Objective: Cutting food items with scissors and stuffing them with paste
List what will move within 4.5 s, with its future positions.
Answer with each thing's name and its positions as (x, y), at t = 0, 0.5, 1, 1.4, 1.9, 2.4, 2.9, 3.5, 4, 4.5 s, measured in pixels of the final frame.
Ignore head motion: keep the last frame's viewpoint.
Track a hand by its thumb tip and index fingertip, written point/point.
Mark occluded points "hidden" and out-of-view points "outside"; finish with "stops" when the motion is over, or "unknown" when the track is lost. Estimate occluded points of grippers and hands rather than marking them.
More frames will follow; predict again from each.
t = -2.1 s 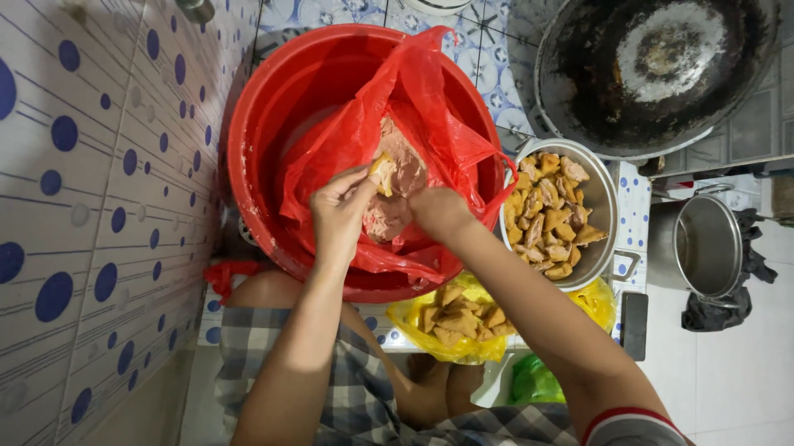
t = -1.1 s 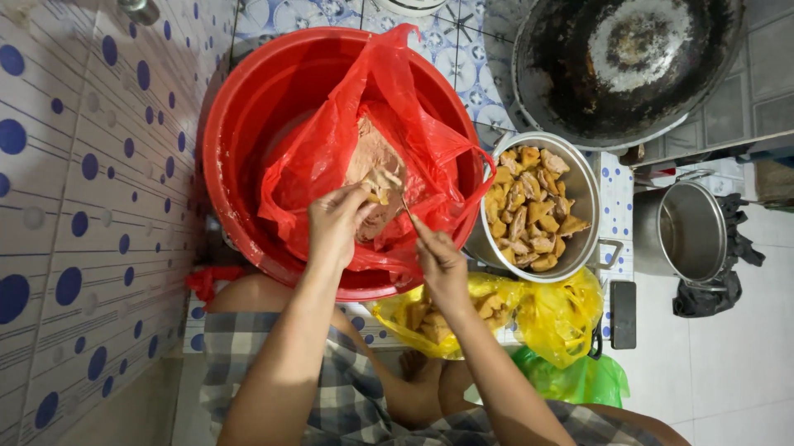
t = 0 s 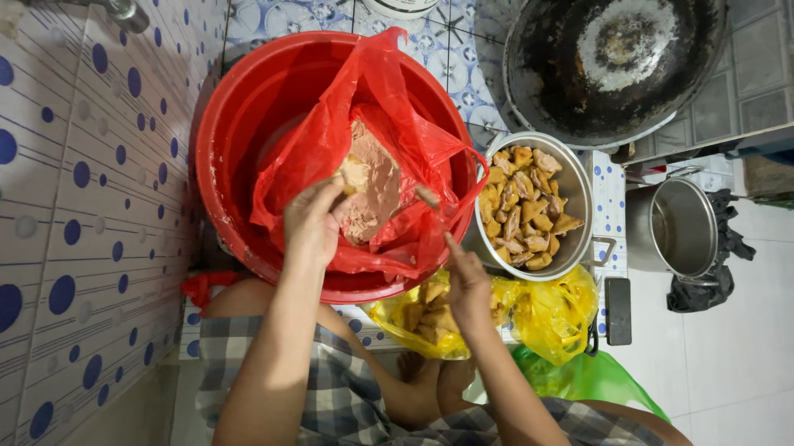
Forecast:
gold spoon: (435, 208) (421, 220) (430, 217) (431, 202) (401, 212) (415, 228) (422, 228) (426, 224) (442, 192) (483, 193)
fried tofu piece: (352, 175) (395, 201) (383, 197) (395, 207) (381, 202) (359, 189) (396, 207) (399, 221) (411, 238) (475, 232)
left hand: (342, 186)/(340, 184) (384, 207)/(377, 194) (377, 198)/(370, 186) (385, 208)/(382, 198) (372, 201)/(372, 199) (347, 194)/(349, 194) (384, 210)/(381, 193) (393, 219)/(392, 202) (403, 231)/(410, 222) (396, 221)/(411, 220)
right hand: (447, 263)/(442, 237) (452, 252)/(445, 237) (462, 256)/(454, 243) (452, 239)/(446, 225) (432, 255)/(421, 234) (445, 269)/(435, 248) (453, 262)/(446, 247) (461, 257)/(452, 243) (429, 256)/(446, 221) (464, 249)/(476, 223)

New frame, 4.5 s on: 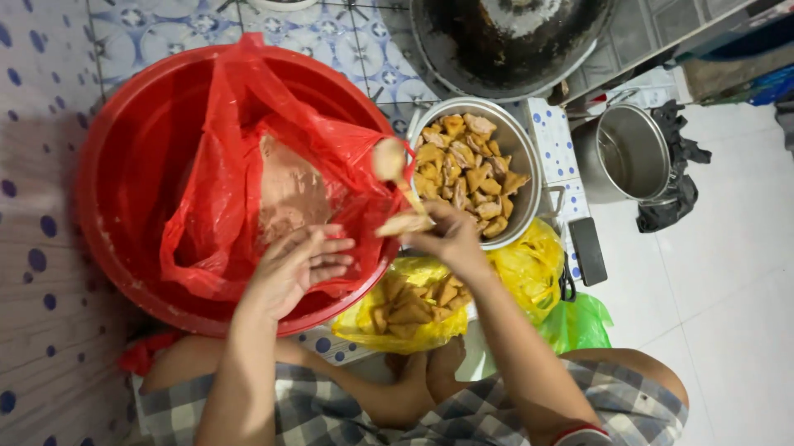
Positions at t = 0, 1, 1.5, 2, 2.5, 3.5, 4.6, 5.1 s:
gold spoon: (401, 182) (543, 182) (551, 190) (411, 228) (319, 176) (286, 170) hidden (309, 206)
fried tofu piece: (403, 224) (502, 171) stops
fried tofu piece: hidden hidden hidden (401, 260) (324, 226) (301, 220) (248, 199) (250, 199)
left hand: (319, 235)/(338, 228) (410, 294)/(414, 282) (413, 311)/(415, 303) (404, 277)/(396, 247) (315, 227)/(318, 210) (291, 218)/(284, 208) (245, 209)/(234, 195) (246, 209)/(236, 195)
right hand: (396, 244)/(403, 214) (529, 210)/(538, 205) (536, 223)/(530, 226) (401, 283)/(414, 255) (330, 229)/(332, 219) (307, 216)/(308, 209) (318, 207)/(319, 196) (335, 214)/(343, 221)

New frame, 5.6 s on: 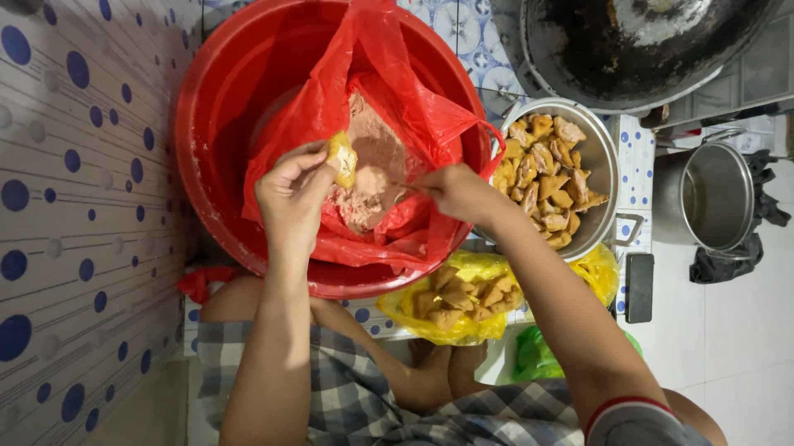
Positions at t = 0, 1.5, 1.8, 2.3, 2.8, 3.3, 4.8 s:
gold spoon: (391, 185) (409, 204) (442, 190) (423, 208) (434, 209) (419, 172) (410, 193)
fried tofu piece: (341, 160) (373, 183) (362, 162) (388, 171) (393, 199) (361, 160) (351, 153)
left hand: (336, 165)/(329, 152) (351, 179)/(359, 179) (344, 166)/(347, 167) (379, 182)/(372, 172) (383, 200)/(377, 188) (353, 164)/(344, 155) (343, 154)/(338, 151)
right hand: (428, 205)/(412, 201) (442, 256)/(432, 226) (470, 248)/(461, 220) (460, 246)/(447, 228) (476, 241)/(462, 224) (455, 208)/(442, 194) (460, 213)/(444, 202)

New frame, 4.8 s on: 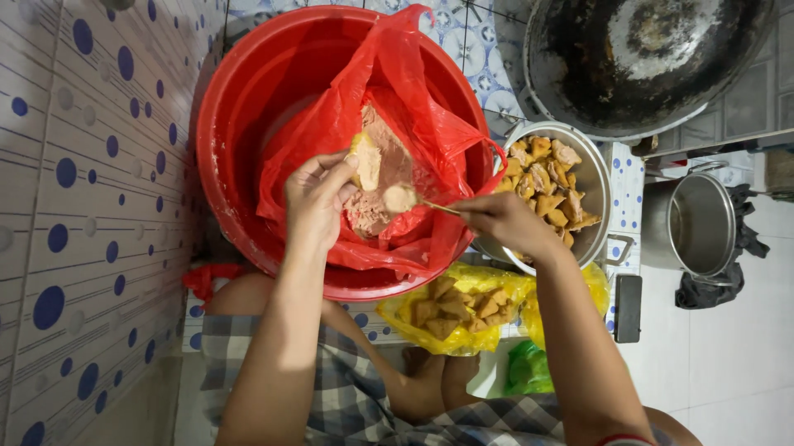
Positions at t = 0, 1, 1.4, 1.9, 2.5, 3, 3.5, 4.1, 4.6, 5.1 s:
gold spoon: (418, 202) (417, 213) (460, 202) (441, 232) (452, 208) (444, 191) (473, 197) (624, 172) (642, 211) (629, 232)
fried tofu piece: (365, 161) (377, 187) (381, 176) (407, 203) (408, 217) (433, 241) (460, 249) (587, 183) stops
left hand: (357, 161)/(352, 158) (360, 180)/(368, 180) (364, 171)/(365, 172) (397, 201)/(395, 181) (401, 211)/(405, 196) (418, 223)/(430, 220) (423, 217)/(436, 221) (401, 215)/(409, 202) (452, 273)/(456, 265) (447, 309)/(454, 301)
right hand: (465, 224)/(450, 212) (446, 259)/(437, 239) (482, 250)/(478, 229) (490, 264)/(474, 250) (501, 244)/(485, 227) (443, 259)/(454, 210) (464, 263)/(475, 232) (590, 199)/(605, 197) (605, 231)/(613, 237) (592, 266)/(600, 271)

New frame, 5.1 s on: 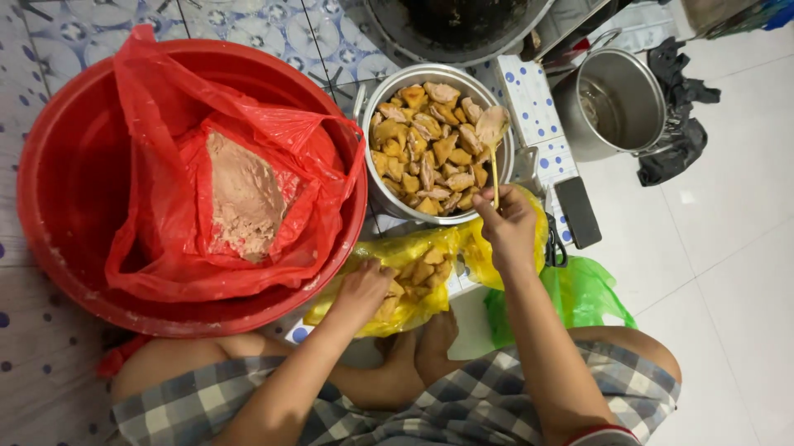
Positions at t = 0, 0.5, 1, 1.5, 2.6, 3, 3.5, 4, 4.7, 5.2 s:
gold spoon: (493, 147) (397, 217) (319, 178) (205, 161) (265, 215) (261, 227) (270, 231) (273, 217) (261, 203) (279, 222)
fried tofu piece: hidden (383, 265) (317, 238) (223, 225) (191, 210) (192, 208) (192, 210) (183, 205) (220, 209) (225, 215)
left hand: (382, 290)/(386, 279) (379, 264)/(376, 256) (328, 265)/(300, 224) (220, 229)/(214, 210) (187, 220)/(182, 209) (188, 219)/(182, 209) (188, 219)/(182, 207) (179, 215)/(174, 205) (205, 214)/(208, 213) (203, 220)/(210, 221)
right hand: (474, 196)/(484, 197) (383, 275)/(397, 256) (318, 243)/(333, 233) (227, 229)/(237, 216) (296, 221)/(289, 223) (291, 229)/(283, 232) (294, 232)/(292, 238) (312, 215)/(308, 214) (309, 239)/(290, 224) (333, 249)/(307, 235)

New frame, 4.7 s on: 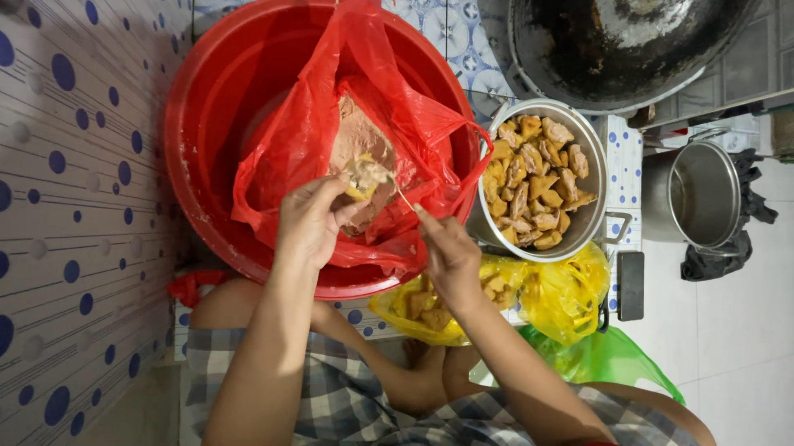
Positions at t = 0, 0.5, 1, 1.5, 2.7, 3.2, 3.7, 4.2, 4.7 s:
gold spoon: (395, 185) (401, 207) (436, 203) (424, 197) (443, 190) (425, 210) (421, 207) (422, 221) (431, 212)
fried tofu piece: (362, 178) (364, 186) (359, 166) (387, 203) (387, 194) (383, 193) (381, 188) (342, 167) (396, 214)
left hand: (348, 178)/(349, 178) (342, 183)/(347, 186) (340, 174)/(341, 165) (378, 204)/(378, 191) (376, 195)/(380, 179) (373, 188)/(371, 171) (367, 184)/(371, 176) (333, 171)/(338, 164) (388, 209)/(392, 192)
right hand: (425, 233)/(418, 214) (441, 250)/(425, 229) (461, 247)/(454, 229) (459, 234)/(450, 217) (473, 231)/(463, 218) (461, 249)/(454, 233) (454, 256)/(445, 234) (454, 262)/(444, 242) (469, 250)/(459, 237)

